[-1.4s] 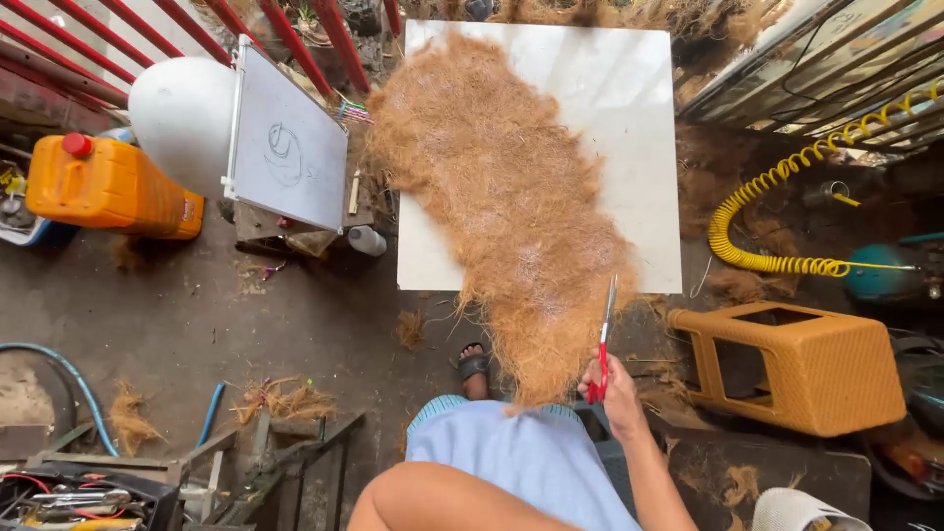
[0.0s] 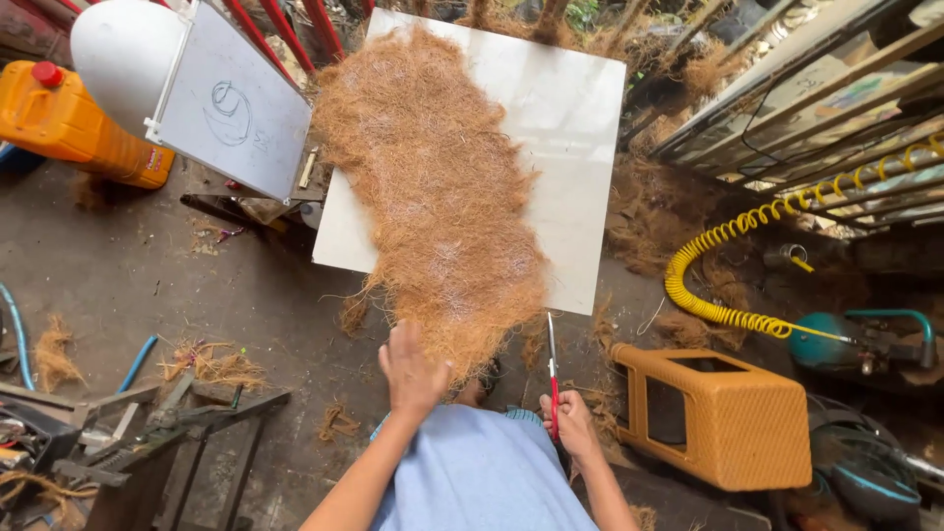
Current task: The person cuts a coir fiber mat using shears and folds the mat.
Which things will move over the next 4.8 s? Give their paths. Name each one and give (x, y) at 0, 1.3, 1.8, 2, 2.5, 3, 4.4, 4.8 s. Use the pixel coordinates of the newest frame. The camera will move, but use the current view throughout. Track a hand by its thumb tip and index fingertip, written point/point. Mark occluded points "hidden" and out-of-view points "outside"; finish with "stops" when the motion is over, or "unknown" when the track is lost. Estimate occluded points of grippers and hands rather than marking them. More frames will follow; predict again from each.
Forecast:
red-handled shears: (553, 381) (569, 363) (568, 359) (567, 356) (568, 354) (565, 356) (549, 356) (543, 342)
left hand: (446, 363)/(415, 323) (476, 322)/(488, 316) (482, 327)/(490, 319) (479, 325)/(489, 318) (478, 330)/(488, 322) (479, 337)/(488, 322) (475, 343)/(503, 327) (495, 344)/(506, 332)
right hand: (542, 396)/(551, 403) (567, 384)/(567, 387) (566, 380)/(565, 383) (564, 377)/(564, 382) (564, 375)/(564, 379) (563, 376)/(561, 381) (545, 372)/(548, 379) (538, 354)/(541, 365)

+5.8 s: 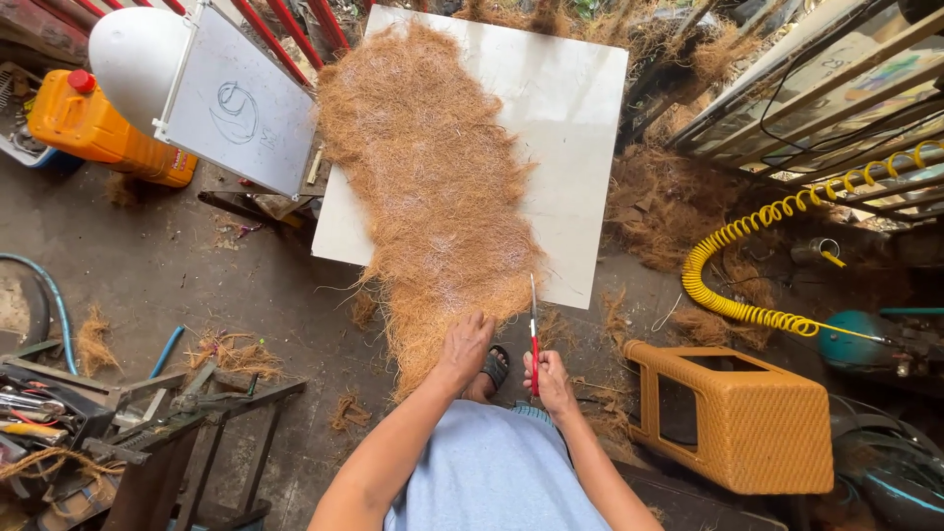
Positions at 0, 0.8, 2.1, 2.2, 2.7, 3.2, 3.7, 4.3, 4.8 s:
brown coir fiber mat: (431, 196) (431, 197) (429, 200) (429, 199) (430, 195) (432, 188) (430, 175) stops
red-handled shears: (534, 338) (534, 338) (534, 338) (534, 337) (531, 322) (532, 323) (529, 307) (527, 299) (524, 291)
left hand: (487, 337)/(491, 326) (481, 338)/(490, 329) (474, 334)/(505, 288) (481, 324)/(509, 285) (500, 318)/(509, 293) (499, 324)/(506, 294) (496, 332)/(505, 295) (492, 317)/(510, 288) (484, 319)/(505, 292)
right hand: (526, 351)/(533, 359) (526, 352)/(532, 361) (525, 358)/(534, 363) (525, 360)/(533, 362) (523, 340)/(530, 348) (520, 348)/(530, 352) (516, 326)/(524, 331) (515, 321)/(525, 323) (514, 315)/(521, 316)

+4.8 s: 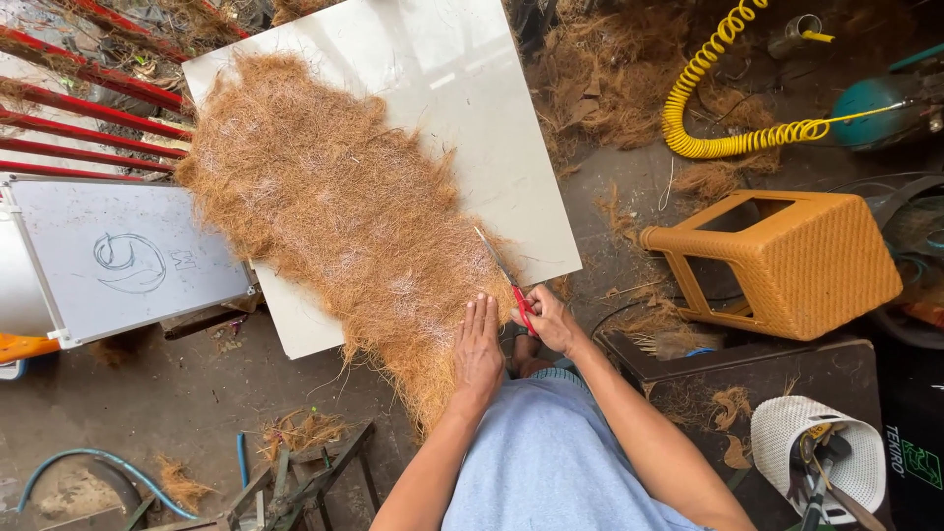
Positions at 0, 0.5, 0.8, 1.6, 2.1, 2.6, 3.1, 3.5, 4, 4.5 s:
brown coir fiber mat: (350, 224) (348, 222) (347, 223) (345, 222) (348, 223) (344, 221) (341, 216) (339, 214) (329, 207) (331, 211)
red-handled shears: (512, 285) (512, 285) (508, 283) (498, 270) (480, 247) (476, 244) (471, 233) (461, 220) stops
left hand: (487, 338)/(494, 300) (487, 338)/(493, 301) (486, 336)/(491, 303) (483, 339)/(488, 309) (476, 344)/(487, 311) (471, 346)/(484, 312) (462, 342)/(475, 309) (459, 343)/(472, 309) (454, 339)/(469, 308) (447, 340)/(463, 308)
right hand: (515, 316)/(523, 309) (513, 321)/(525, 311) (509, 314)/(521, 309) (499, 303)/(512, 296) (486, 283)/(492, 277) (481, 277)/(489, 270) (471, 269)/(488, 265) (464, 254)/(482, 251) (461, 255)/(478, 251) (469, 259)/(484, 257)

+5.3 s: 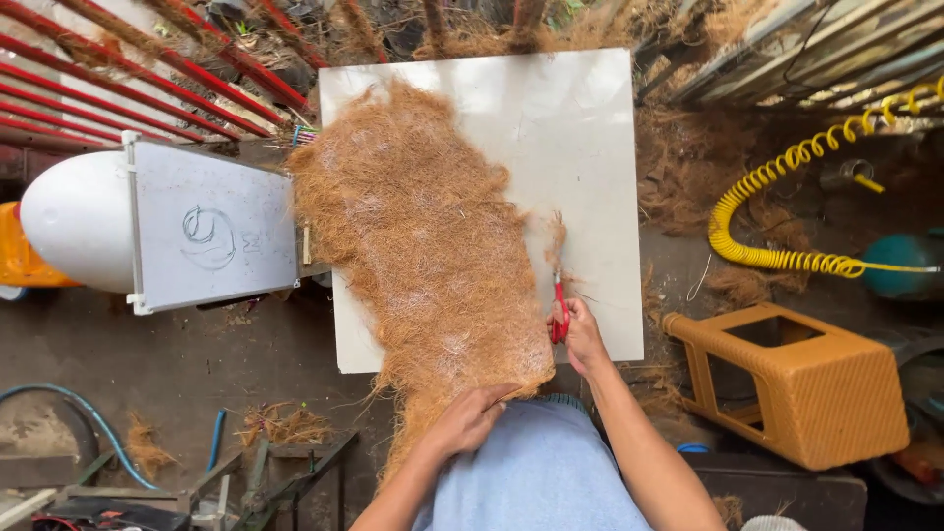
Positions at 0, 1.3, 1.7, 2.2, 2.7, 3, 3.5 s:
brown coir fiber mat: (428, 263) (384, 199) (391, 195) (390, 195) (394, 196) (388, 176) (387, 193)
red-handled shears: (559, 291) (582, 309) (585, 312) (584, 311) (574, 304) stops
left hand: (505, 406)/(519, 385) (413, 153)/(432, 140) (421, 138)/(441, 137) (419, 142)/(439, 129) (437, 144)/(446, 137) (421, 144)/(410, 103) (384, 225)/(354, 250)
right hand: (554, 305)/(558, 308) (601, 344)/(604, 331) (599, 345)/(604, 333) (598, 346)/(602, 326) (482, 173)/(490, 174) (459, 170)/(476, 158) (474, 173)/(487, 173)

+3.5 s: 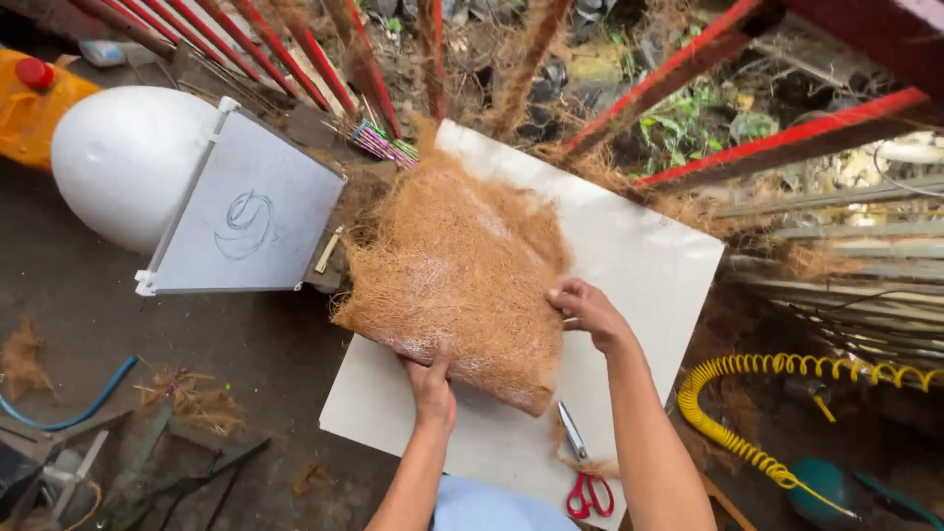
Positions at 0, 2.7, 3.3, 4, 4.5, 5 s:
brown coir fiber mat: (457, 280) (418, 325) (425, 325) (446, 322) (433, 330) (418, 328)
left hand: (454, 331)/(402, 326) (353, 351)/(323, 323) (371, 340)/(324, 316) (387, 343)/(358, 318) (339, 348)/(351, 315) (363, 370)/(326, 340)
right hand: (546, 296)/(551, 294) (580, 414)/(589, 386) (511, 359)/(525, 346) (542, 351)/(555, 328) (529, 370)/(533, 350) (493, 383)/(508, 347)

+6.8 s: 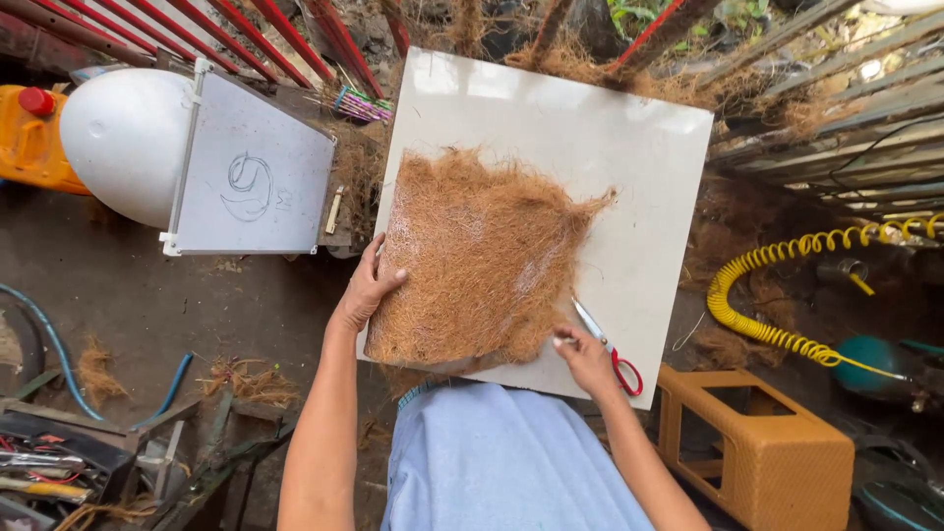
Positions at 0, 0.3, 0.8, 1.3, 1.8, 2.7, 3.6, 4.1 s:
left hand: (409, 273)/(384, 233) (408, 268)/(387, 236) (416, 268)/(395, 236) (401, 249)/(397, 239) (378, 247)/(384, 244) (407, 244)/(391, 226) (388, 237)/(397, 223) (382, 244)/(395, 236)
right hand: (554, 343)/(554, 326) (551, 299)/(558, 284) (553, 297)/(569, 281) (544, 298)/(560, 285) (556, 288)/(568, 279) (553, 231)/(584, 213) (564, 227)/(577, 208) (563, 231)/(577, 208)

